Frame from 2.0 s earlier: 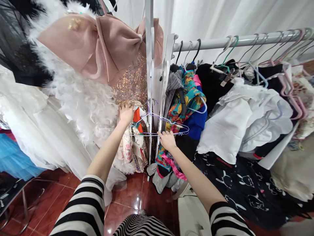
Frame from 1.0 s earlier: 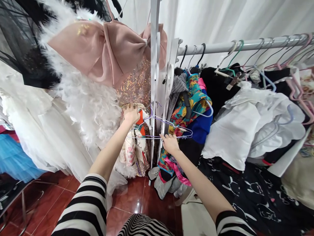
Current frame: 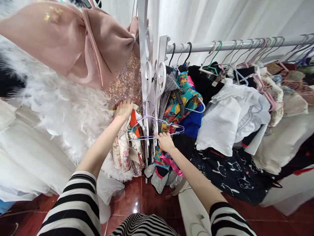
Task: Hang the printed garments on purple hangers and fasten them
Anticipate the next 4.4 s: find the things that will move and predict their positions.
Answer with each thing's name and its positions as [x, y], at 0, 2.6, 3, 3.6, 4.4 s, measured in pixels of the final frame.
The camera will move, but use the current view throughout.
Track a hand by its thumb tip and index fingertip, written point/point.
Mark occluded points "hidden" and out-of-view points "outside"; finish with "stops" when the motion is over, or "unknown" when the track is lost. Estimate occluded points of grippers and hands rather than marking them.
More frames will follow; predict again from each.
cream and pink floral garment: [122, 149] [158, 167] [162, 163] [158, 168] [148, 161]
left hand: [128, 108]/[131, 106] [137, 151]/[140, 145] [148, 148]/[143, 134] [142, 143]/[141, 142] [129, 140]/[133, 135]

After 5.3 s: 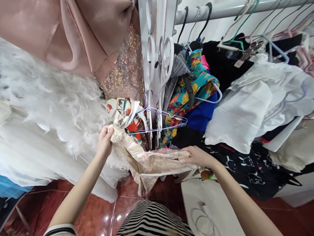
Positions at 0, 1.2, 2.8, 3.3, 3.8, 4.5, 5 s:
cream and pink floral garment: [150, 164] [162, 153] [165, 156] [164, 153] [161, 152] [159, 150] [158, 150]
left hand: [115, 126]/[112, 131] [118, 133]/[116, 134] [140, 119]/[142, 117] [143, 112]/[143, 114] [141, 110]/[137, 114] stops
right hand: [178, 155]/[180, 156] [195, 138]/[194, 132] [198, 126]/[202, 128] [193, 134]/[195, 129] [188, 128]/[188, 129] [176, 113]/[177, 115] [169, 115]/[169, 115]

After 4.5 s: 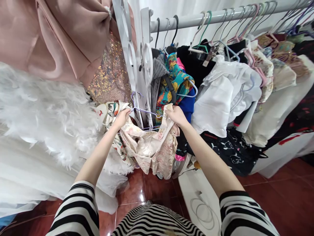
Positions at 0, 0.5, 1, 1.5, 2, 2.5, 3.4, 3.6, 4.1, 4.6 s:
cream and pink floral garment: [152, 147] [151, 148] [153, 148] [156, 146] [158, 145] [158, 149] [157, 149] [157, 150] [160, 150] [158, 146]
purple wire hanger: [142, 118] [142, 118] [141, 118] [138, 111] [138, 112] [148, 125] [152, 128] [153, 128] [153, 127] [151, 126]
left hand: [130, 112]/[128, 116] [130, 113]/[128, 117] [129, 121]/[133, 113] [152, 116]/[156, 117] [150, 117]/[155, 116] [148, 115]/[149, 117] [149, 114]/[148, 116] [149, 114]/[148, 116] [148, 115]/[147, 114] [147, 114]/[151, 114]
right hand: [163, 111]/[164, 112] [156, 113]/[157, 114] [161, 116]/[159, 117] [161, 118]/[158, 116] [169, 125]/[165, 126] [167, 121]/[167, 126] [168, 122]/[168, 124] [169, 121]/[168, 120] [174, 125]/[175, 120] [168, 124]/[167, 121]

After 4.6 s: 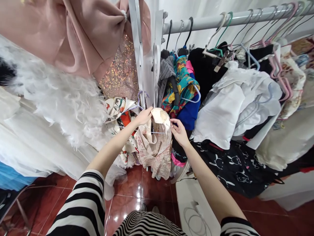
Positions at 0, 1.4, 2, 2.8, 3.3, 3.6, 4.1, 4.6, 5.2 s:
cream and pink floral garment: [155, 144] [148, 147] [147, 142] [146, 147] [146, 148] [142, 139] [143, 143] [143, 145] [140, 145]
purple wire hanger: [152, 125] [141, 110] [141, 110] [141, 110] [140, 108] [141, 105] [140, 110] [137, 118] [133, 118]
left hand: [150, 113]/[153, 114] [148, 126]/[160, 127] [132, 121]/[135, 125] [136, 122]/[147, 117] [138, 117]/[146, 113] [131, 115]/[139, 106] [135, 126]/[142, 121] [116, 125]/[116, 124] [111, 128]/[111, 131]
right hand: [168, 126]/[169, 122] [164, 125]/[163, 127] [167, 123]/[166, 120] [153, 125]/[155, 124] [155, 121]/[157, 123] [159, 120]/[158, 119] [150, 119]/[151, 118] [154, 117]/[155, 121] [153, 116]/[156, 122]

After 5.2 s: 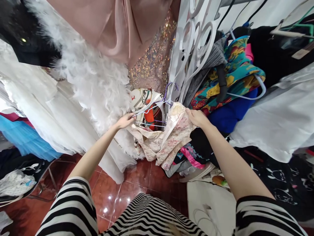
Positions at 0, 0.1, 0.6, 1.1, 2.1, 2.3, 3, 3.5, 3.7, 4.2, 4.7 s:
cream and pink floral garment: [164, 139] [164, 139] [159, 140] [158, 137] [165, 135] [163, 133] [157, 131] [155, 131] [155, 130] [161, 129] [164, 130]
purple wire hanger: [158, 110] [157, 110] [158, 110] [160, 106] [167, 102] [166, 102] [164, 102] [164, 102] [164, 102] [167, 102] [170, 102]
left hand: [135, 118]/[134, 121] [135, 120]/[134, 123] [129, 122]/[127, 120] [129, 110]/[128, 111] [153, 104]/[155, 100] [148, 100]/[149, 94] [144, 110]/[146, 105] [142, 109]/[143, 111] [142, 108]/[142, 111] [145, 109]/[143, 115] [148, 107]/[145, 113]
right hand: [181, 110]/[183, 117] [179, 107]/[182, 115] [175, 107]/[177, 114] [177, 108]/[176, 109] [178, 107]/[175, 112] [176, 107]/[174, 113] [173, 106]/[176, 114] [172, 106]/[173, 113] [174, 106]/[176, 111] [185, 108]/[187, 117] [189, 112]/[183, 113]

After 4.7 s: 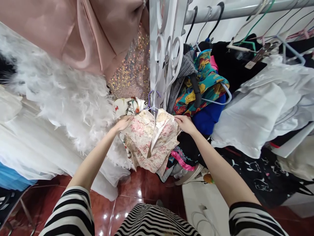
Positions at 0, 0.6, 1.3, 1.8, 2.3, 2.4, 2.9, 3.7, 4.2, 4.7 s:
cream and pink floral garment: [151, 140] [152, 141] [153, 142] [152, 143] [152, 142] [153, 142] [152, 138] [151, 139] [153, 135] [154, 133]
left hand: [133, 117]/[130, 123] [134, 120]/[133, 124] [144, 119]/[146, 114] [147, 115]/[146, 116] [147, 113]/[149, 113] [147, 113]/[149, 113] [144, 135]/[149, 131] [150, 152]/[154, 146] [154, 149]/[154, 145] [156, 148]/[152, 148]
right hand: [173, 119]/[167, 121] [178, 121]/[174, 123] [157, 113]/[157, 117] [151, 115]/[153, 119] [149, 115]/[147, 117] [149, 115]/[148, 117] [150, 112]/[148, 114] [152, 118]/[148, 114] [159, 153]/[154, 145] [161, 169]/[158, 160]

